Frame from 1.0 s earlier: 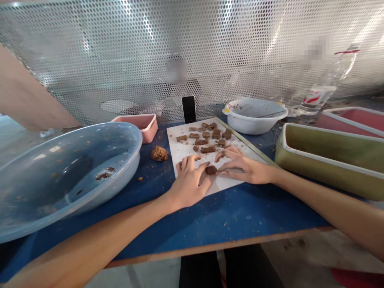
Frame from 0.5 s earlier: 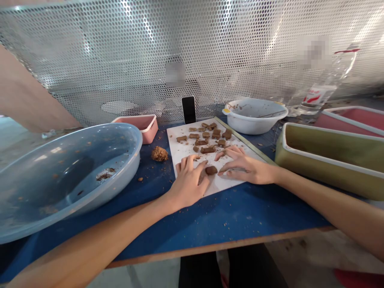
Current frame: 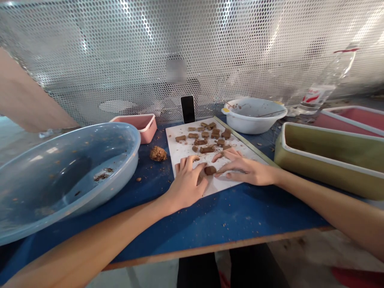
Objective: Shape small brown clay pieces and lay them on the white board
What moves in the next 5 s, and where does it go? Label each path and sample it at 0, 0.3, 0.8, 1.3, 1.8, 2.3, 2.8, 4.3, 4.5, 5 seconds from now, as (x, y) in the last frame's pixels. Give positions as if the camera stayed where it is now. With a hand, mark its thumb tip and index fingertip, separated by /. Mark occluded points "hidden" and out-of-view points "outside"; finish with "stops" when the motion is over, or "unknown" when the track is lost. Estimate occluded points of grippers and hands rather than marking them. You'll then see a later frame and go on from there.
left hand: (206, 176)/(208, 170) (201, 174)/(206, 168) (198, 174)/(202, 176) (197, 175)/(202, 175) (198, 174)/(203, 176) (194, 173)/(197, 170) stops
right hand: (224, 179)/(215, 178) (224, 176)/(216, 176) (225, 172)/(218, 173) (224, 175)/(218, 172) (224, 175)/(219, 173) (223, 176)/(211, 171) (220, 178)/(207, 172) (218, 176)/(210, 171) (218, 179)/(211, 173) (218, 173)/(217, 175)

